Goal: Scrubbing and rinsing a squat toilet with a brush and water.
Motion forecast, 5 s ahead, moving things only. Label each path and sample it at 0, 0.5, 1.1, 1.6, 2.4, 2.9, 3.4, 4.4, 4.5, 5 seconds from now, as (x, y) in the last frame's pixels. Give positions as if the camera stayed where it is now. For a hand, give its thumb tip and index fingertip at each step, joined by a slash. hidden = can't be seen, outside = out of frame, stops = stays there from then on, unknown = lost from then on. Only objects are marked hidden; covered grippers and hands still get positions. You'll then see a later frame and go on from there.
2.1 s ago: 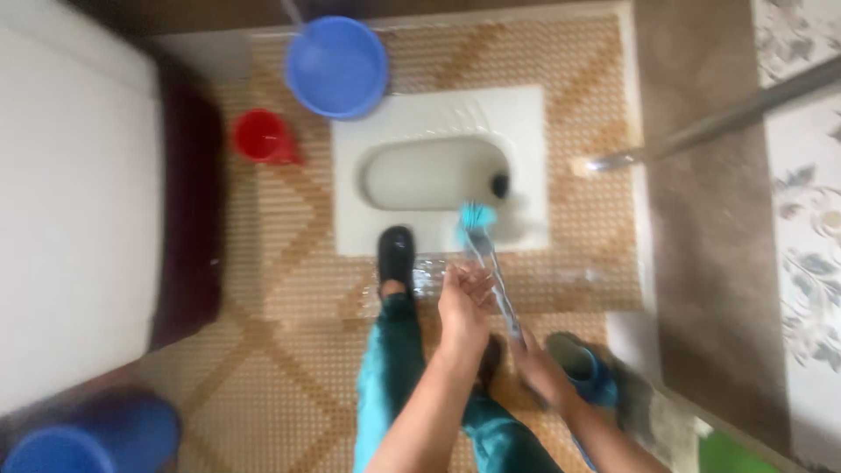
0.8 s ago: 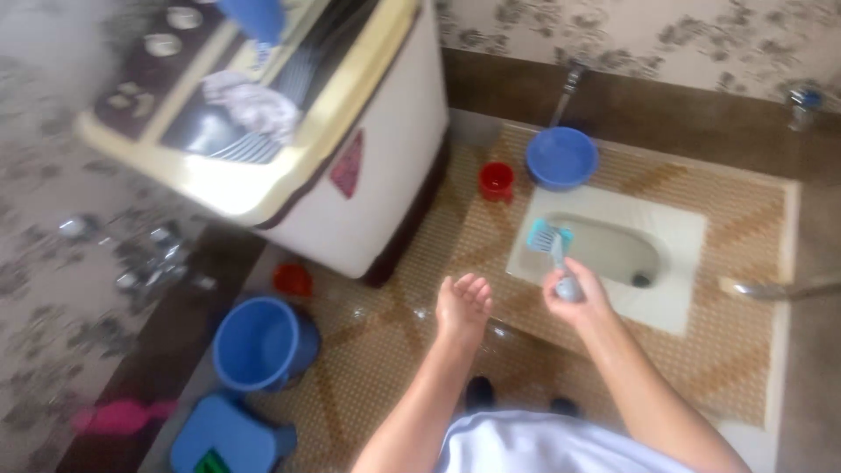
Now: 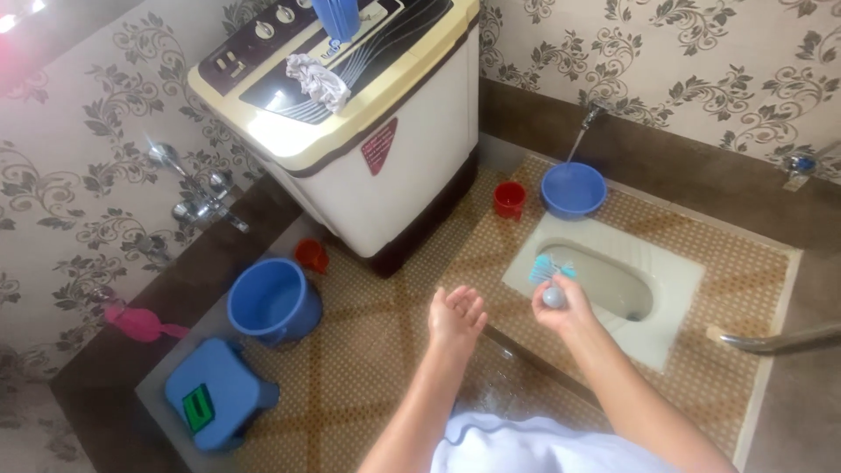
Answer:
grey toilet brush with teal bristles: (553, 280) (540, 268) (504, 304) (520, 308) (502, 288) (464, 293) (522, 317) (619, 356) (615, 380) (636, 370)
left hand: (441, 292)/(467, 288) (414, 267)/(443, 265) (419, 275)/(433, 281) (425, 279)/(439, 284) (419, 315)/(431, 319) (413, 297)/(427, 301) (428, 290)/(442, 296) (524, 296)/(535, 305) (533, 301)/(543, 309) (579, 305)/(590, 316)
right hand: (556, 272)/(552, 278) (539, 261)/(534, 267) (509, 305)/(502, 315) (518, 316)/(510, 324) (492, 323)/(502, 317) (466, 337)/(474, 327) (510, 349)/(521, 348) (594, 389)/(610, 391) (588, 410)/(607, 414) (605, 398)/(622, 404)

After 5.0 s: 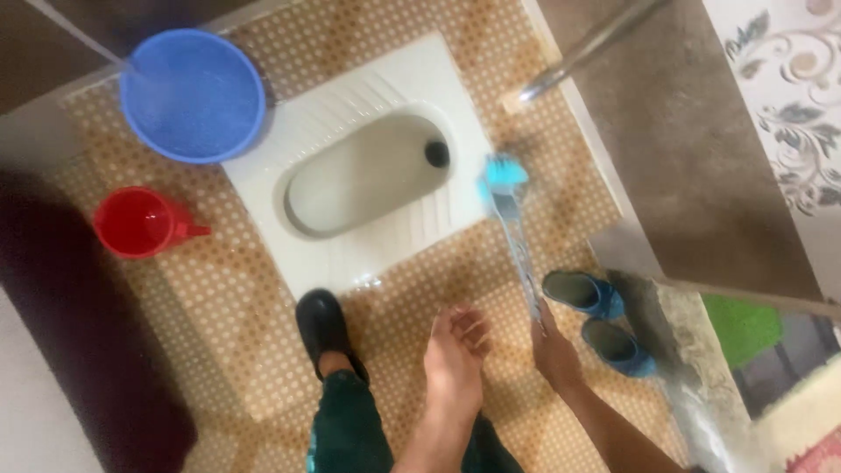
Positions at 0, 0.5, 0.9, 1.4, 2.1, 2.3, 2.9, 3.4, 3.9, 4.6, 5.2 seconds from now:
grey toilet brush with teal bristles: (518, 246) (490, 199) (415, 118) (365, 147) (506, 142) (509, 191) (560, 236) (513, 225) (490, 256) (459, 140) (410, 135)
left hand: (443, 312)/(467, 310) (407, 277)/(433, 272) (381, 283)/(408, 277) (371, 285)/(396, 274) (393, 300)/(420, 291) (405, 303)/(430, 297) (438, 304)/(460, 303) (456, 308)/(476, 307) (459, 308)/(478, 307) (425, 314)/(449, 306) (409, 307)/(431, 301)
right hand: (534, 314)/(543, 291) (503, 256)/(513, 235) (438, 191)/(448, 167) (401, 207)/(407, 182) (500, 200)/(514, 184) (523, 263)/(535, 246) (542, 295)/(560, 279) (518, 302)/(530, 282) (510, 317)/(519, 292) (483, 201)/(484, 188) (433, 199)/(443, 180)

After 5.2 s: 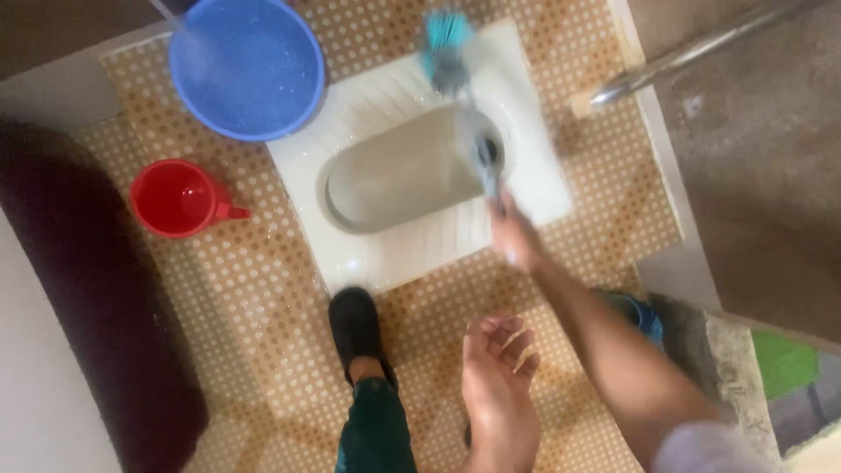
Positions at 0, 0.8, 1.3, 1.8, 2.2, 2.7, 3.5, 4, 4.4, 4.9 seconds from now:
grey toilet brush with teal bristles: (473, 129) (505, 96) (562, 209) (520, 199) (530, 192) (493, 206) (393, 198) (385, 204) (389, 211) (498, 206)
left hand: (476, 327)/(501, 323) (469, 314)/(498, 307) (467, 315)/(496, 307) (460, 319)/(489, 311) (456, 326)/(485, 316) (448, 333)/(479, 323) (397, 333)/(424, 321) (403, 319)/(431, 306) (402, 326)/(431, 313) (412, 330)/(440, 318)
right hand: (492, 202)/(501, 182) (515, 165)/(524, 152) (630, 271)/(624, 235) (554, 215)/(546, 207) (551, 213)/(561, 218) (510, 233)/(518, 234) (418, 198)/(418, 213) (416, 203)/(410, 218) (407, 217)/(402, 233) (497, 232)/(498, 234)

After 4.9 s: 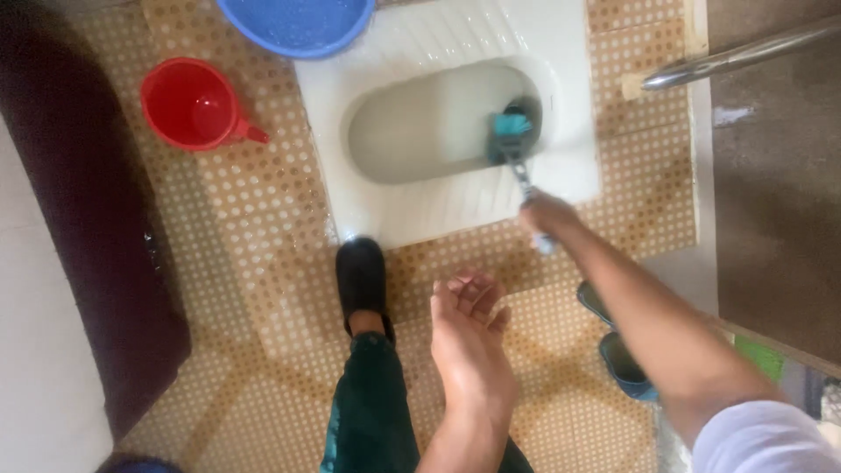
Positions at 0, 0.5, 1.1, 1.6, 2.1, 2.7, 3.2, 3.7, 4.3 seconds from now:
grey toilet brush with teal bristles: (522, 177) (514, 168) (543, 142) (545, 153) (521, 157) (538, 156) (521, 160) (495, 165) (468, 160)
left hand: (439, 284)/(470, 275) (453, 277)/(484, 266) (469, 242)/(500, 230) (458, 226)/(490, 213) (465, 240)/(500, 227) (473, 250)/(508, 245) (496, 241)/(530, 232) (504, 230)/(538, 220) (485, 234)/(519, 223)
right hand: (516, 204)/(515, 207) (500, 190)/(505, 183) (533, 138)/(533, 143) (551, 194)/(555, 184) (527, 181)/(528, 183) (538, 207)/(540, 169) (556, 196)/(548, 169) (555, 188)/(563, 176) (509, 202)/(508, 174)

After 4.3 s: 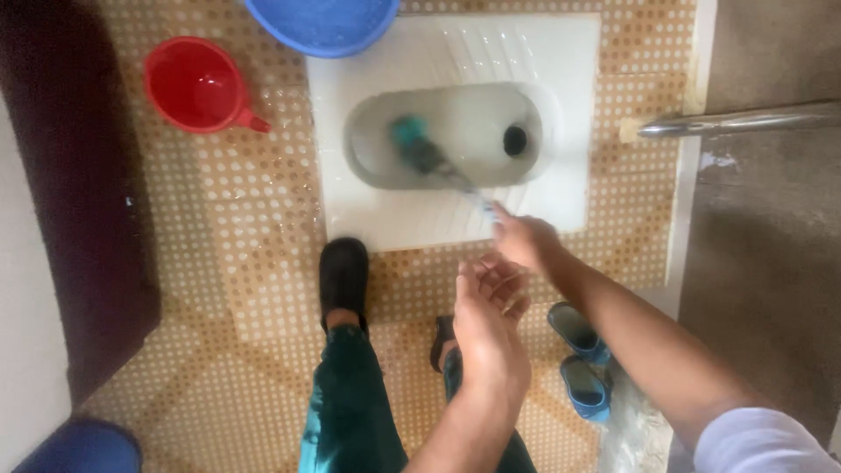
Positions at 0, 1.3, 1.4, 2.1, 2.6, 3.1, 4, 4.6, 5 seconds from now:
grey toilet brush with teal bristles: (460, 183) (540, 177) (542, 135) (488, 76) (484, 127) (452, 118) (464, 138) (450, 260) (381, 318)
shallow blue plastic basin: (322, 18) (322, 18) (322, 18) (322, 18) (322, 18) outside (633, 58) (622, 285) (511, 322)
left hand: (465, 268)/(497, 263) (419, 255)/(453, 243) (429, 255)/(463, 245) (466, 242)/(485, 242) (493, 209)/(507, 208) (470, 309)/(472, 305) (459, 214)/(469, 207) (442, 315)/(456, 315) (378, 371)/(392, 364)
right hand: (494, 230)/(497, 201) (543, 255)/(552, 222) (539, 214)/(556, 179) (479, 141)/(483, 124) (456, 80)/(470, 86) (353, 47)/(354, 53) (650, 128)/(652, 120) (628, 309)/(628, 307) (547, 321)/(549, 314)

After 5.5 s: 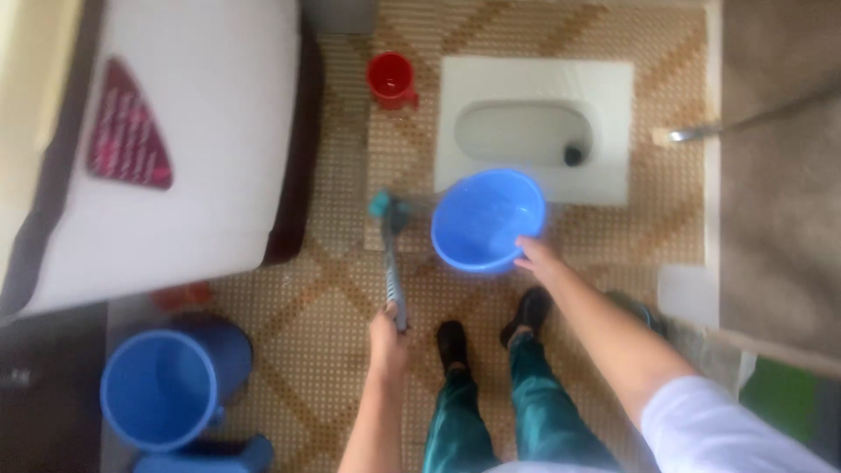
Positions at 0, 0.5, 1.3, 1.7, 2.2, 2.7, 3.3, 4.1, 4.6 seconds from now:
grey toilet brush with teal bristles: (390, 259) (420, 238) (549, 171) (544, 117) (514, 149) (541, 160) (537, 172) (511, 152) (544, 173)
shallow blue plastic basin: (489, 221) (568, 226) (664, 86) (485, 52) (445, 24) stops
left hand: (392, 304)/(400, 302) (408, 288)/(416, 285) (540, 210)/(541, 210) (554, 192)/(556, 187) (540, 186)/(538, 189) (560, 182)/(535, 177) (515, 163)/(515, 165) (514, 159)/(521, 161) (524, 164)/(533, 164)
right hand: (514, 240)/(517, 234) (578, 232)/(581, 236) (675, 103)/(683, 110) (504, 86)/(501, 91) (520, 109)/(518, 110) (547, 180)/(541, 186) (539, 187)/(531, 192) (510, 166)/(501, 172) (540, 196)/(538, 196)

